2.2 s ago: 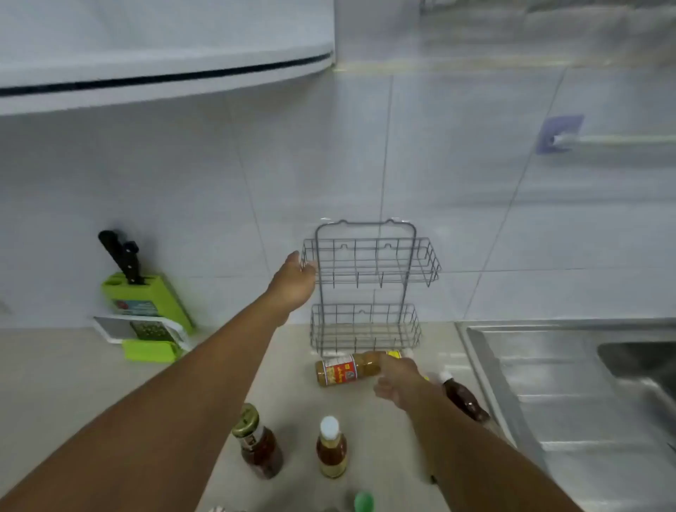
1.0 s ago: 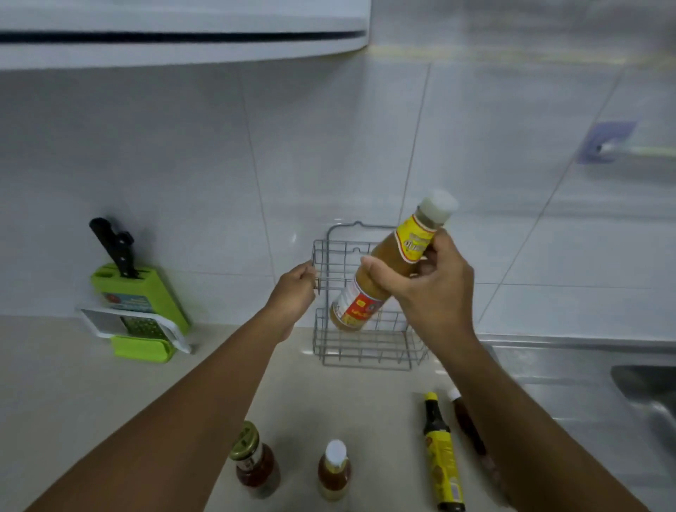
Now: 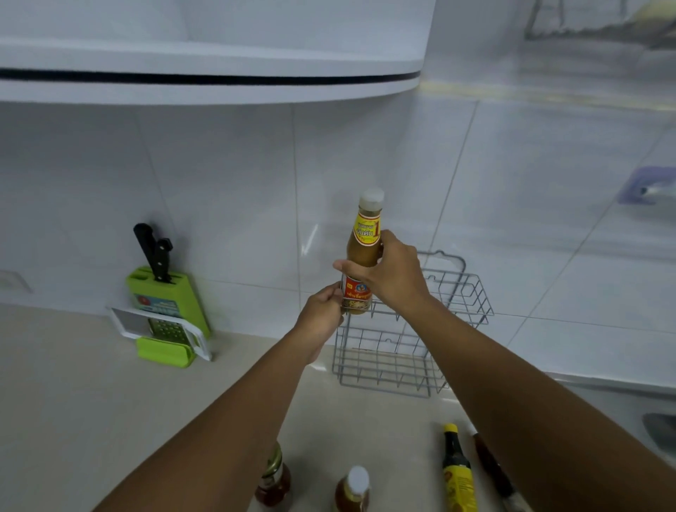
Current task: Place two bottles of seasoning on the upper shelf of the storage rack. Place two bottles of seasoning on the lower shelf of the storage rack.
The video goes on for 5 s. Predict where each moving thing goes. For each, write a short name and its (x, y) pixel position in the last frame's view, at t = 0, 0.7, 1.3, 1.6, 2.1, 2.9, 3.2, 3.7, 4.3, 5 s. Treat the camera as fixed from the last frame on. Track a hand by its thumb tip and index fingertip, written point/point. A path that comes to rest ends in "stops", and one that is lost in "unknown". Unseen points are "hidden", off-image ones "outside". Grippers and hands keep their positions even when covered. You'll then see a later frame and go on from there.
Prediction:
Maggi bottle with yellow cap: (457, 475) (457, 475) (467, 497) (501, 409) (431, 245) (407, 276) (401, 275) (397, 275) (392, 272) (392, 272)
dark brown bottle with white cap: (493, 468) (493, 468) (509, 480) (537, 432) (491, 239) (431, 272) (426, 272) stops
left hand: (337, 290)/(350, 285) (471, 405)/(470, 405) (484, 487)/(450, 462) (526, 401)/(496, 373) (465, 251)/(432, 219) (414, 252)/(407, 255) (418, 246)/(399, 249) (398, 257)/(387, 244) (240, 401)/(269, 388) (274, 508)/(287, 481)
right hand: (336, 261)/(365, 244) (497, 404)/(494, 392) (501, 498)/(512, 492) (522, 440)/(535, 432) (469, 260)/(482, 239) (425, 288)/(429, 263) (423, 285)/(425, 262) (418, 291)/(423, 269) (363, 347)/(374, 321) (285, 465)/(268, 423)

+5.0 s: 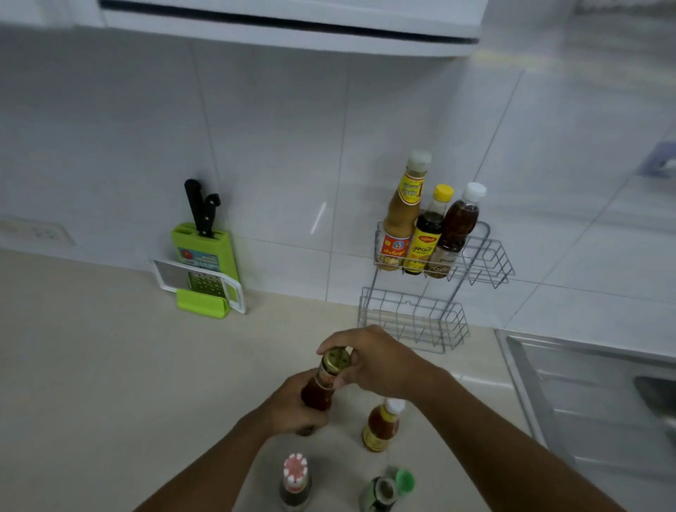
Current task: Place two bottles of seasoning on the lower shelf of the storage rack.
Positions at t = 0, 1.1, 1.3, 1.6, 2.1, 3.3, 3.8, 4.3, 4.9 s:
red sauce bottle with gold cap: (320, 389) (364, 321) (383, 306) (395, 303) (400, 299) (375, 302) stops
small chili sauce bottle with white cap: (381, 425) (381, 425) (381, 425) (381, 425) (381, 425) (381, 425) (381, 425) (385, 412) (431, 340)
left hand: (321, 422)/(332, 401) (384, 347)/(382, 329) (392, 331)/(385, 306) (398, 337)/(388, 296) (359, 325)/(353, 306) (357, 327)/(361, 320) (345, 346)/(354, 333) (384, 439)/(385, 395) (427, 366)/(427, 334)
right hand: (336, 383)/(320, 350) (406, 250)/(402, 267) (420, 250)/(420, 280) (399, 297)/(399, 290) (403, 308)/(406, 289) (372, 295)/(381, 282) (395, 312)/(393, 300) (395, 400)/(396, 391) (474, 309)/(465, 330)

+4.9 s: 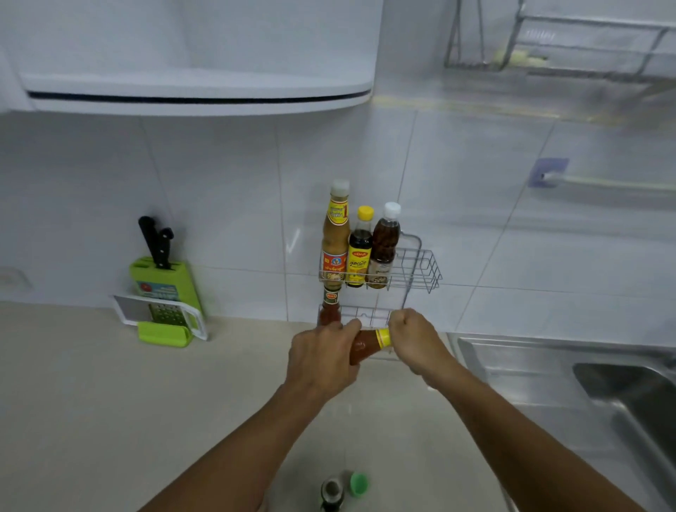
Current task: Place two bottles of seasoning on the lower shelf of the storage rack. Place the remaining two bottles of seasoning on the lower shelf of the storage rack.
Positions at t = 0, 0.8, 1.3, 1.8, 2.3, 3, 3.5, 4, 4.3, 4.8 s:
small chili sauce bottle with white cap: (364, 344) (366, 335) (366, 315) (357, 318) (351, 320) stops
small dark bottle with green label: (332, 495) (332, 495) (332, 495) (332, 495) (332, 495) (332, 495) (334, 494) (351, 458) (370, 403) (388, 359)
green bottle cap: (358, 483) (358, 483) (358, 483) (358, 483) (358, 483) (358, 483) (359, 484) (368, 430) (396, 382) (419, 350)
left hand: (358, 367)/(357, 338) (372, 363)/(368, 336) (322, 347)/(314, 331) (324, 344)/(331, 332) (323, 344)/(327, 331) (322, 366)/(329, 355) outside/(323, 464) (369, 475)/(363, 459) (386, 428)/(374, 416) (406, 382)/(390, 368)
right hand: (394, 312)/(388, 330) (357, 320)/(362, 332) (359, 320)/(373, 304) (351, 318)/(361, 309) (344, 323)/(354, 311) (376, 375)/(369, 361) (357, 494)/(347, 476) (376, 450)/(362, 424) (400, 394)/(377, 378) (405, 311)/(432, 374)

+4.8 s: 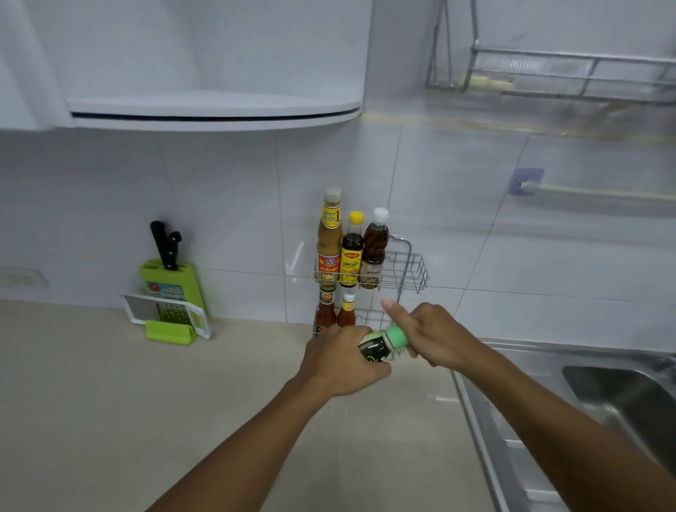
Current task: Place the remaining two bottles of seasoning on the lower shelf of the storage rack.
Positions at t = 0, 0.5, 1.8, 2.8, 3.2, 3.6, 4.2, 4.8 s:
small dark bottle with green label: (373, 348) (361, 371) (381, 312) (364, 330) stops
green bottle cap: (397, 337) hidden (395, 299) (367, 315) stops
dark bottle with red-and-white cap: (242, 470) (242, 470) (242, 470) (242, 470) (242, 470) (242, 470) (250, 455) (326, 366)
left hand: (387, 366)/(373, 355) (383, 380)/(378, 380) (319, 335)/(310, 316) (315, 344)/(311, 330) (284, 342)/(292, 333) (213, 419)/(242, 397) (255, 485)/(261, 463) (322, 390)/(318, 365)
right hand: (384, 301)/(409, 358) (383, 308)/(365, 308) (379, 305)/(387, 304) (358, 334)/(369, 321) (371, 333)/(376, 319) (306, 394)/(291, 383) (246, 452)/(252, 440) (356, 317)/(354, 325)

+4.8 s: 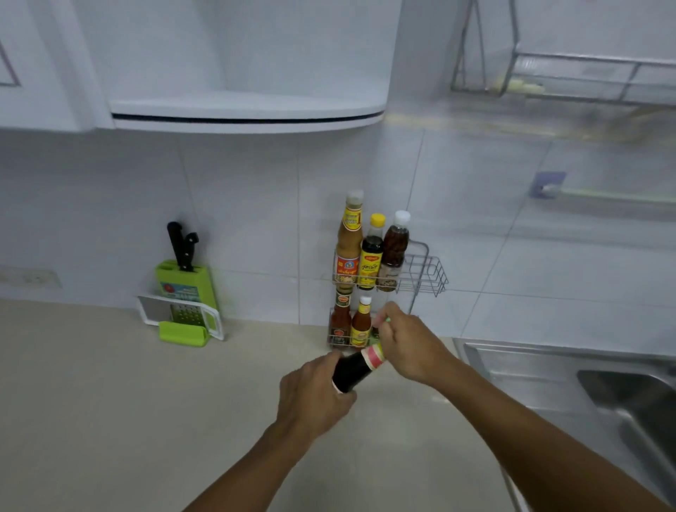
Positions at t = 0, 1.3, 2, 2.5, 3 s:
dark bottle with red-and-white cap: (353, 369) (436, 327) (409, 321) (399, 324) (398, 326)
left hand: (349, 394)/(344, 369) (391, 361)/(375, 335) (341, 341)/(336, 325) stops
right hand: (384, 321)/(381, 328) (440, 312)/(439, 321) (403, 313)/(411, 318) (395, 332)/(400, 321) (400, 332)/(402, 320)

